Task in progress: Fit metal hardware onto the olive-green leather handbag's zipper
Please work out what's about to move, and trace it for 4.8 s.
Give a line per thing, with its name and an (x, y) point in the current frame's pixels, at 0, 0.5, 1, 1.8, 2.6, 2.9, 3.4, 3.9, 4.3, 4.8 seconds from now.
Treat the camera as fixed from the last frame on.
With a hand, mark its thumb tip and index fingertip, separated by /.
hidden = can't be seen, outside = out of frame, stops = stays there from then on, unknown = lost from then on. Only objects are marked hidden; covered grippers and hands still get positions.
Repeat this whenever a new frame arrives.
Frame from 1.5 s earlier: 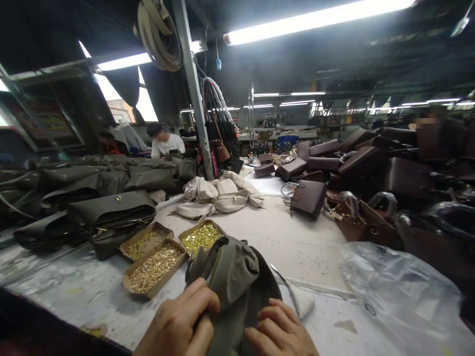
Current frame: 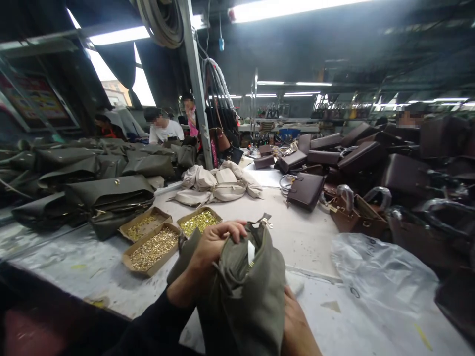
olive-green leather handbag: (239, 292) (230, 283) (235, 291) (233, 296) (235, 300) (236, 301) (227, 306) (224, 300) (226, 302) (224, 296)
left hand: (245, 240)/(237, 248) (214, 229)/(217, 241) (215, 262)/(215, 279) (230, 247)/(233, 238) (234, 263)/(244, 258) (238, 260)/(248, 255) (241, 263)/(246, 262) (234, 261)/(239, 262) (230, 259)/(234, 262) (230, 264)/(234, 266)
right hand: (260, 310)/(254, 311) (243, 331)/(249, 323) (249, 324)/(252, 323) (253, 347)/(251, 314) (254, 255)/(252, 253) (252, 266)/(247, 273) (241, 284)/(241, 295) (243, 275)/(239, 273) (246, 243)/(247, 237) (221, 221)/(220, 220)

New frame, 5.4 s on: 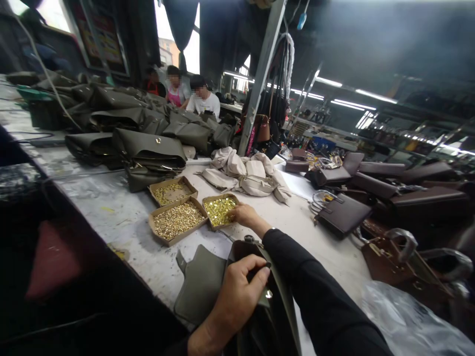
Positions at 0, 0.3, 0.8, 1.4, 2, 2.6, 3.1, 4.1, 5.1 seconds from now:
olive-green leather handbag: (256, 314) (258, 317) (257, 305) (260, 320) (294, 336) (309, 331) (320, 330) (320, 329) (293, 310)
small gold metal fitting: hidden hidden hidden (235, 202) (305, 270) (317, 283) (330, 286) (328, 290) hidden
left hand: (268, 269)/(270, 276) (266, 263)/(267, 269) (267, 264)/(269, 273) (264, 260)/(266, 261) (298, 272)/(298, 271) (317, 278)/(307, 276) (329, 289)/(321, 291) (328, 298)/(333, 301) unknown
right hand: (230, 220)/(230, 217) (230, 219)/(232, 216) (229, 219)/(230, 215) (232, 203)/(233, 205) (306, 276)/(304, 275) (323, 287)/(316, 285) (332, 293)/(334, 295) (328, 294)/(329, 293) (312, 284)/(314, 288)

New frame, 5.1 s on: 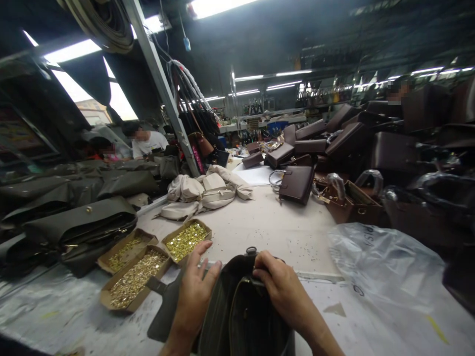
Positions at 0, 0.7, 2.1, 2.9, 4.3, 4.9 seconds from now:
olive-green leather handbag: (241, 311) (250, 308) (250, 318) (249, 308) (254, 307) (254, 307)
right hand: (258, 273)/(258, 277) (252, 279)/(252, 280) (262, 267)/(256, 269) (268, 263)/(259, 257) (268, 259)/(263, 257) (268, 255)/(266, 259)

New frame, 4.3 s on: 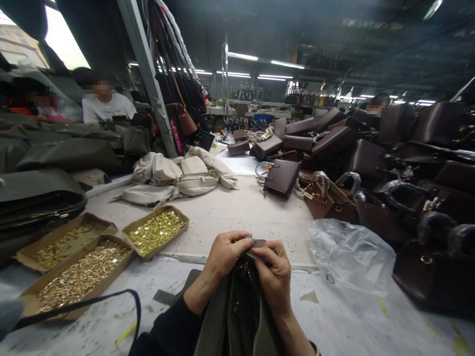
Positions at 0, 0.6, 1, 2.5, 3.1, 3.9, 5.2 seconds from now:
olive-green leather handbag: (239, 307) (238, 306) (239, 307) (241, 313) (239, 315) (194, 322) (193, 318)
left hand: (252, 241)/(254, 238) (252, 241)/(253, 237) (252, 241)/(254, 237) (250, 246)/(253, 237) (244, 249)/(249, 236) (182, 254)/(183, 241) (191, 253)/(184, 240)
right hand: (256, 254)/(251, 253) (256, 250)/(253, 254) (255, 250)/(253, 252) (257, 250)/(254, 257) (256, 251)/(248, 248) (195, 259)/(183, 249) (192, 251)/(187, 251)

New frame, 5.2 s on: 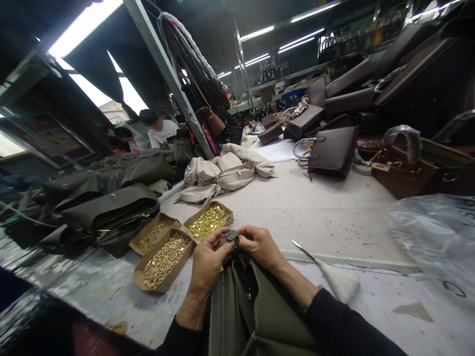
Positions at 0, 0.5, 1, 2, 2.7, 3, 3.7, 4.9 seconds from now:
left hand: (236, 242)/(229, 230) (235, 243)/(231, 231) (237, 244)/(234, 232) (238, 241)/(236, 231) (237, 242)/(232, 232) (233, 238)/(233, 230) (236, 234)/(232, 232) (225, 248)/(227, 239)
right hand: (237, 240)/(232, 240) (241, 243)/(236, 244) (244, 239)/(242, 244) (241, 242)/(234, 228) (240, 244)/(233, 231) stops

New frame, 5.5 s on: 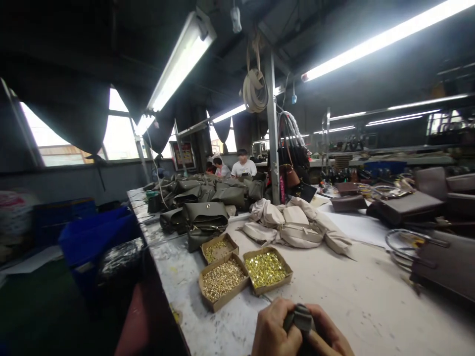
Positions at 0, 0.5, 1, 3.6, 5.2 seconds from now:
olive-green leather handbag: (300, 331) (303, 336) (306, 341) outside hidden
small gold metal fitting: hidden hidden hidden (253, 237) (271, 343)

